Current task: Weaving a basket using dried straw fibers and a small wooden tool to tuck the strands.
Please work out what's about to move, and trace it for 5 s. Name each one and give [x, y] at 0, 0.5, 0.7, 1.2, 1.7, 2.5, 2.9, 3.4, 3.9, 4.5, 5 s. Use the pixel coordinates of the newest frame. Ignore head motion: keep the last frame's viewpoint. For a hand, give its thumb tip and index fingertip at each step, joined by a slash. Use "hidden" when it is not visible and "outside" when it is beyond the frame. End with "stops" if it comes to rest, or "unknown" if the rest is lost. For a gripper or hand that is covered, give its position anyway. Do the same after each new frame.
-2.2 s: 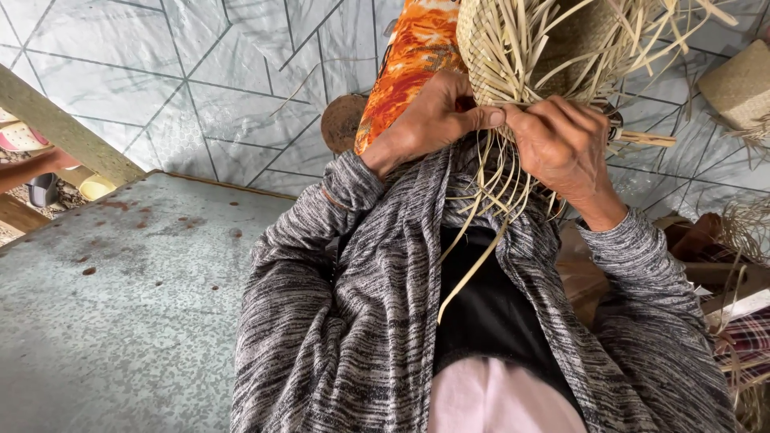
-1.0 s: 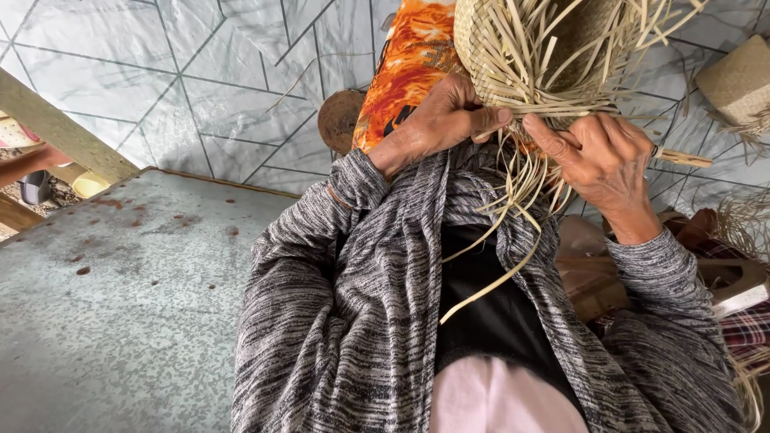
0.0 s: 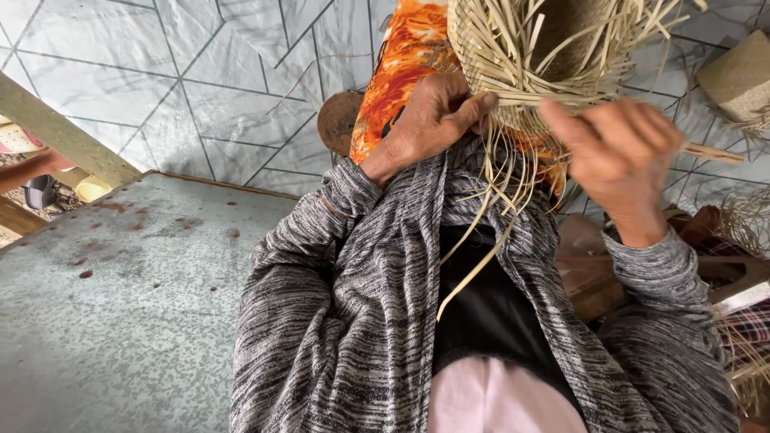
unfinished woven straw basket: [539, 55] [538, 51] [539, 52] [539, 50] [542, 51] [541, 50] [544, 49] [544, 45] [544, 44] [547, 38] [551, 34]
small wooden-handled weaving tool: [705, 152] [705, 147] [701, 146] [701, 123] [647, 111] [659, 126] [666, 110] [657, 100] [632, 120] stops
left hand: [495, 101]/[475, 128] [494, 101]/[476, 121] [491, 106]/[477, 121] [486, 102]/[483, 114] [483, 102]/[478, 126] [474, 93]/[473, 122] [472, 101]/[470, 129] [438, 114]/[441, 117] [462, 101]/[471, 110] [469, 97]/[473, 100] [479, 118]/[461, 127]
right hand: [603, 107]/[558, 99] [572, 108]/[522, 108] [565, 107]/[514, 101] [577, 98]/[510, 95] [531, 89]/[504, 97] [519, 97]/[494, 96] [527, 94]/[493, 101] [514, 101]/[497, 105] [496, 104]/[499, 98] [509, 95]/[510, 87] [514, 88]/[510, 82]

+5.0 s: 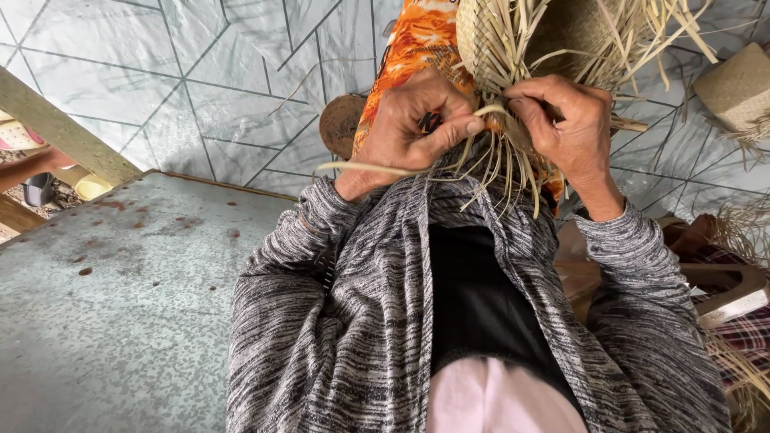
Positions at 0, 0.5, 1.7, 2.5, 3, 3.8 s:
small wooden-handled weaving tool: [626, 124] [626, 124] [624, 134] [621, 135] [619, 135] [622, 144]
left hand: [480, 124]/[462, 132] [473, 104]/[451, 127] [444, 117]/[449, 129] [468, 102]/[468, 112] [465, 103]/[467, 114] [484, 100]/[460, 113]
right hand: [514, 95]/[510, 88] [504, 101]/[507, 94] [520, 96]/[521, 90] [515, 99]/[514, 95] [514, 99]/[513, 95] [501, 106]/[506, 107]

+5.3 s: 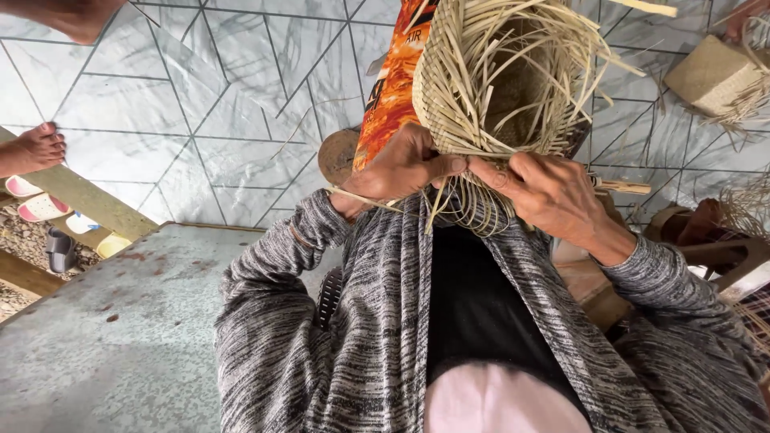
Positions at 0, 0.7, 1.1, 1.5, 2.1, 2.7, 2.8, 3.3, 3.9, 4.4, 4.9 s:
unfinished woven straw basket: [508, 78] [509, 89] [498, 92] [490, 94] [489, 83] [489, 82] [489, 80] [497, 76] [499, 74] stops
small wooden-handled weaving tool: [616, 185] [629, 202] [720, 208] [690, 201] [636, 157] [632, 144] [628, 142] [630, 141] [599, 133] [611, 147] [595, 144]
left hand: [468, 161]/[445, 182] [473, 170]/[459, 194] [445, 153]/[427, 182] [442, 154]/[411, 187] [447, 146]/[439, 174] [444, 146]/[434, 167] [445, 144]/[435, 165] [447, 139]/[436, 155] [449, 139]/[422, 174] [444, 135]/[440, 167] [446, 136]/[438, 163]
right hand: [511, 169]/[473, 158] [532, 178]/[487, 166] [626, 121]/[608, 99] [614, 166]/[593, 151] [494, 163]/[464, 147] [488, 158]/[459, 144] [487, 157]/[458, 143] [485, 156]/[459, 142] [480, 149]/[454, 142] [486, 151]/[452, 147] [478, 148]/[457, 148]

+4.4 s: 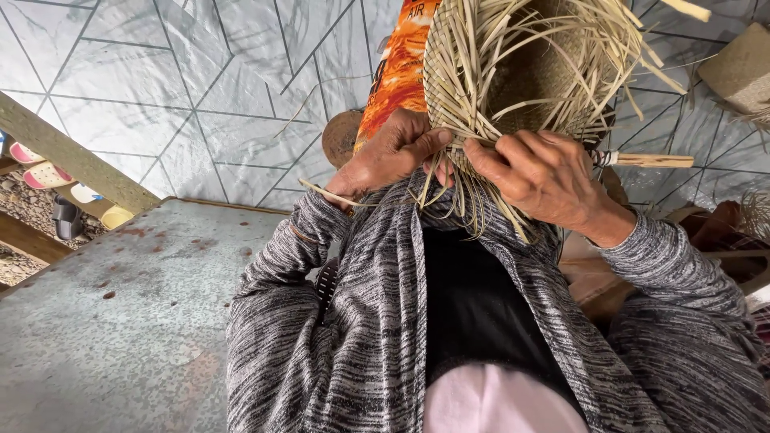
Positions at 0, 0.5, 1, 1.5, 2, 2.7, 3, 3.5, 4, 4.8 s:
unfinished woven straw basket: [525, 70] [524, 64] [533, 51] [530, 55] [527, 58] [528, 59] [529, 60] [526, 64] [515, 75] [523, 63]
small wooden-handled weaving tool: [640, 160] [622, 153] [622, 143] [613, 144] [602, 144] [606, 153] [612, 158] [617, 165] [661, 180] [666, 166]
left hand: [453, 135]/[447, 168] [455, 136]/[445, 165] [456, 123]/[458, 144] [449, 139]/[458, 135] [448, 146]/[444, 146] [455, 128]/[448, 137] [462, 132]/[451, 140] [457, 143]/[458, 147] [446, 135]/[437, 149] [454, 124]/[459, 148]
right hand: [498, 152]/[461, 147] [490, 148]/[467, 147] [496, 130]/[476, 128] [487, 130]/[477, 125] [483, 126]/[474, 124] [493, 130]/[474, 127] [491, 134]/[470, 130] [500, 143]/[468, 133] [546, 135]/[512, 141] [508, 156]/[480, 133]

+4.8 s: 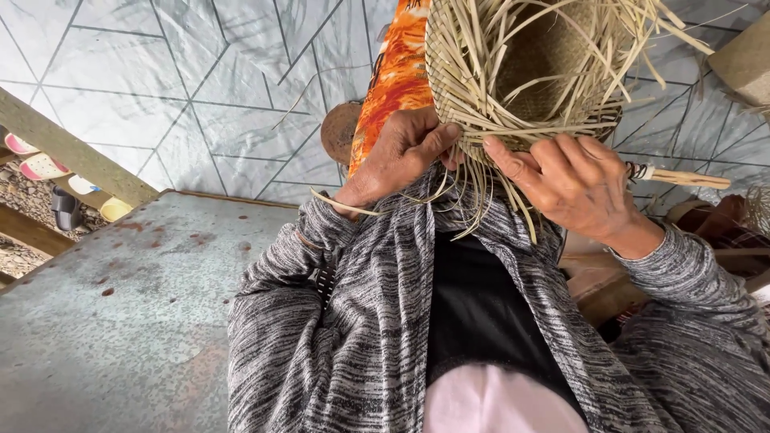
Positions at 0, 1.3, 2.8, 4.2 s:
small wooden-handled weaving tool: [676, 177] [644, 157] [626, 133] [605, 143]
left hand: [456, 128]/[460, 152] [459, 129]/[459, 164] [465, 129]/[461, 149] [441, 135]/[452, 139]
right hand: [511, 161]/[483, 137] [500, 147]/[469, 134] [495, 123]/[477, 122] [486, 132]/[474, 125]

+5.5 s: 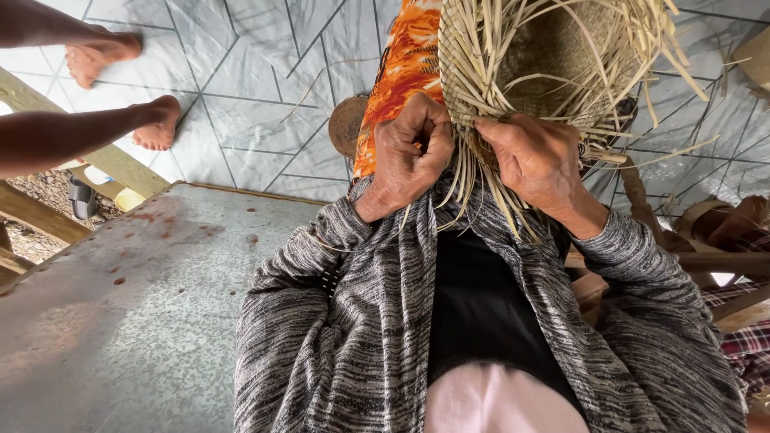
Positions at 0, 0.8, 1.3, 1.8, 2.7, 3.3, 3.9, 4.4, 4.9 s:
unfinished woven straw basket: [544, 63] [548, 52] [550, 43] [552, 44] [553, 44] [537, 46] stops
small wooden-handled weaving tool: [603, 155] [603, 151] [606, 154] [601, 159] [601, 167] [598, 157] [587, 156] stops
left hand: [440, 128]/[442, 134] [325, 268]/[325, 293] [442, 99]/[468, 107] [458, 163]/[479, 169] [451, 142]/[442, 151] [435, 128]/[433, 138] [421, 129]/[420, 143] stops
right hand: [488, 126]/[476, 121] [496, 114]/[485, 105] [491, 121]/[483, 115] [496, 120]/[479, 116] [482, 129]/[472, 123] [468, 124]/[460, 121] [468, 120]/[465, 115] stops

